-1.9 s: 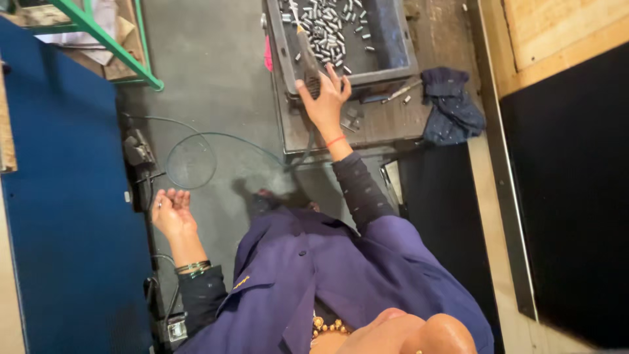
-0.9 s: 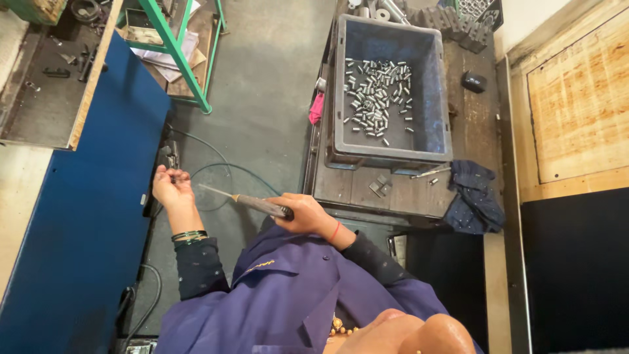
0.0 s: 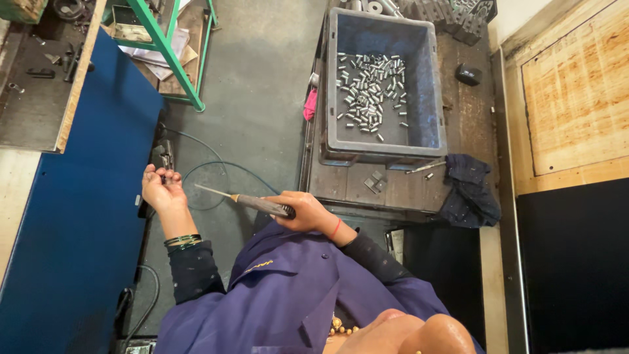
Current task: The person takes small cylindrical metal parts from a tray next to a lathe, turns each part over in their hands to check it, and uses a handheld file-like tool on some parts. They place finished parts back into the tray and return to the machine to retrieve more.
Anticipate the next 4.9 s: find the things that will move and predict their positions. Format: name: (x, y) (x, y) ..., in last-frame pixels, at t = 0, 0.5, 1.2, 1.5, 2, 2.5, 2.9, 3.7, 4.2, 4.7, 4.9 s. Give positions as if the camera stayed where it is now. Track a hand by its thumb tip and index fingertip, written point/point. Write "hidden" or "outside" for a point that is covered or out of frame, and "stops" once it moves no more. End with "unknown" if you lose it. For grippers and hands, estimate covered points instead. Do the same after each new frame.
air blow gun with long nozzle: (251, 202) (244, 215) (253, 212) (256, 204) (344, 213) (388, 279) (394, 274) (345, 167) (329, 173) (319, 175) (340, 163)
small cylindrical metal part: (163, 179) (159, 181) (159, 181) (167, 173) hidden hidden hidden hidden (262, 111) (250, 111) (249, 114)
small cylindrical metal part: (429, 176) (429, 176) (429, 176) (429, 176) (429, 176) (442, 177) (452, 177) (286, 73) (261, 81) (232, 79) (233, 83)
left hand: (147, 167)/(148, 162) (146, 172)/(147, 165) (146, 169)/(148, 163) (157, 160)/(156, 153) (288, 149)/(290, 148) (421, 191)/(417, 179) (428, 188)/(428, 182) (288, 95)/(288, 87) (276, 99)/(277, 92) (256, 97)/(264, 92) (263, 101)/(266, 98)
right hand: (276, 216)/(262, 200) (275, 228)/(257, 210) (280, 227)/(263, 209) (280, 222)/(266, 204) (330, 227)/(338, 214) (361, 283)/(374, 276) (366, 282)/(379, 276) (343, 190)/(346, 181) (333, 195)/(338, 182) (328, 195)/(331, 181) (338, 185)/(341, 176)

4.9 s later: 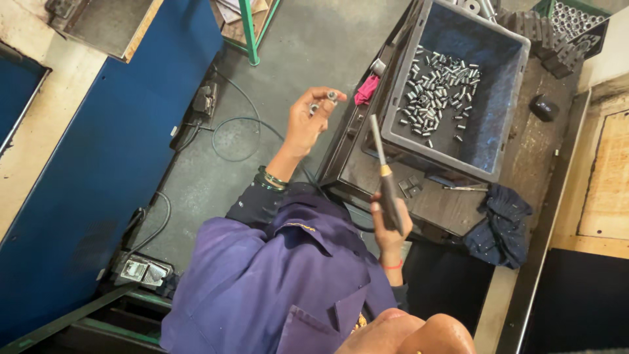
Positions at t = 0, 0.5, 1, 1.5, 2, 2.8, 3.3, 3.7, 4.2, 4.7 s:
air blow gun with long nozzle: (388, 187) (474, 121) (464, 105) (453, 112) (430, 102) stops
small cylindrical metal part: (313, 108) (305, 121) (296, 125) (303, 125) (314, 127) (327, 122) (332, 123) (337, 140) (334, 154) hidden
small cylindrical metal part: (332, 96) (306, 112) (269, 123) (291, 111) (314, 111) (342, 132) (345, 132) (360, 131) (364, 134) (363, 137)
left hand: (331, 101)/(335, 97) (328, 116)/(331, 102) (321, 123)/(317, 100) (325, 124)/(319, 99) (334, 127)/(337, 109) (306, 93)/(325, 113) (314, 99)/(329, 117) (338, 110)/(347, 124) (367, 157)/(376, 143) (360, 154)/(355, 145)
right hand: (375, 204)/(381, 196) (452, 139)/(462, 132) (451, 104)/(455, 105) (437, 120)/(477, 120) (419, 131)/(446, 116) (359, 143)/(367, 130) (353, 146)/(380, 129) (365, 142)/(388, 139) (370, 146)/(385, 140) (367, 149)/(379, 142)

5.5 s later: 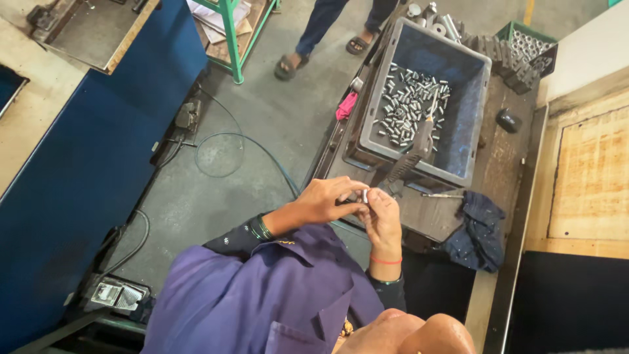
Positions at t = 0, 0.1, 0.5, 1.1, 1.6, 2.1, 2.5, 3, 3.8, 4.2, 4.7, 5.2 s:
small cylindrical metal part: (366, 197) (364, 197) (363, 194) (364, 192) (363, 212) (360, 226) (363, 219) (361, 175) (158, 106) outside outside outside
left hand: (362, 210)/(367, 187) (361, 206)/(366, 187) (361, 202)/(363, 187) (362, 202)/(366, 186) (360, 219)/(364, 205) (357, 231)/(366, 219) (360, 223)/(369, 210) (358, 183)/(360, 168) (172, 93)/(165, 91) outside outside outside
right hand: (373, 193)/(363, 195) (373, 193)/(362, 196) (374, 193)/(357, 195) (372, 191)/(361, 194) (370, 212)/(359, 211) (368, 226)/(359, 226) (370, 219)/(361, 219) (379, 195)/(364, 196) (326, 157)/(317, 161) (299, 100)/(294, 102) (278, 66)/(277, 71) (269, 67)/(270, 72)

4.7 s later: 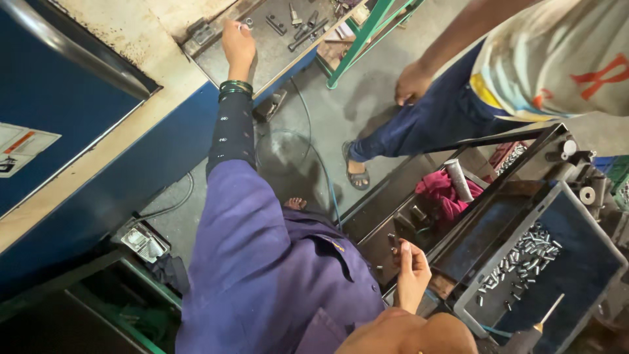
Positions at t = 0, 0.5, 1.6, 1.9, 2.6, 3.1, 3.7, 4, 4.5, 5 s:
small cylindrical metal part: hidden (286, 103) (380, 343) outside outside outside outside outside outside outside
left hand: (245, 11)/(236, 9) (298, 96)/(291, 88) outside outside outside outside outside outside outside outside
right hand: (407, 245)/(402, 242) (399, 245)/(395, 241) outside outside outside outside outside outside outside outside

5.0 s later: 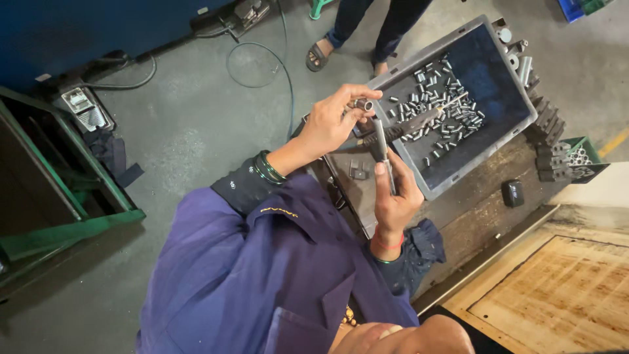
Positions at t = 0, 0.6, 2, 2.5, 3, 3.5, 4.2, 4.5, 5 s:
small cylindrical metal part: (365, 105) (363, 127) (368, 138) (364, 121) (359, 102) (370, 127) (352, 101) (353, 104) (304, 132)
slim metal plug gauge rod: (384, 155) (371, 164) (368, 168) (367, 156) (388, 176) (389, 175) (420, 212) (404, 213) (384, 191)
left hand: (359, 108)/(371, 94) (360, 134)/(372, 122) (368, 136)/(377, 141) (360, 118)/(372, 121) (352, 97)/(367, 99) (363, 119)/(377, 124) (341, 90)/(356, 108) (341, 91)/(357, 110) (305, 125)/(307, 121)
right hand: (381, 165)/(391, 152) (367, 174)/(375, 161) (377, 174)/(361, 167) (367, 170)/(355, 165) (375, 178)/(382, 172) (370, 169)/(376, 160) (419, 205)/(414, 210) (408, 210)/(403, 218) (371, 207)/(385, 222)

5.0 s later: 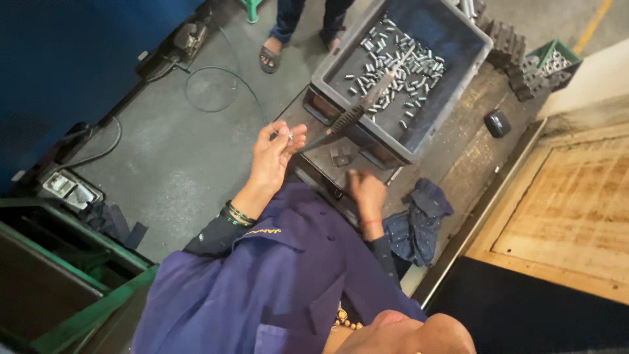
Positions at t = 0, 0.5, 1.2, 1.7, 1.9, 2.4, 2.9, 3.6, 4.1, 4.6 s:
small cylindrical metal part: (287, 136) (296, 154) (307, 192) (323, 167) (326, 160) hidden hidden hidden (291, 102) (312, 85)
small flat metal snap gauge: (341, 155) (334, 170) (325, 189) (325, 173) (326, 167) (336, 164) (338, 166) (351, 166) (346, 151) (341, 150)
left hand: (284, 129)/(286, 123) (297, 157)/(299, 150) (305, 188)/(309, 187) (326, 177)/(323, 177) (325, 170)/(325, 171) (327, 157)/(330, 156) (335, 165)/(335, 167) (320, 143)/(321, 142) (291, 106)/(291, 95) (310, 90)/(313, 79)
right hand: (378, 181)/(397, 191) (396, 216)/(410, 232) (388, 265)/(397, 285) (395, 233)/(404, 250) (402, 227)/(410, 245) (408, 215)/(415, 231) (412, 217)/(418, 231) (413, 219)/(419, 232) (412, 217)/(417, 228) (412, 225)/(416, 235)

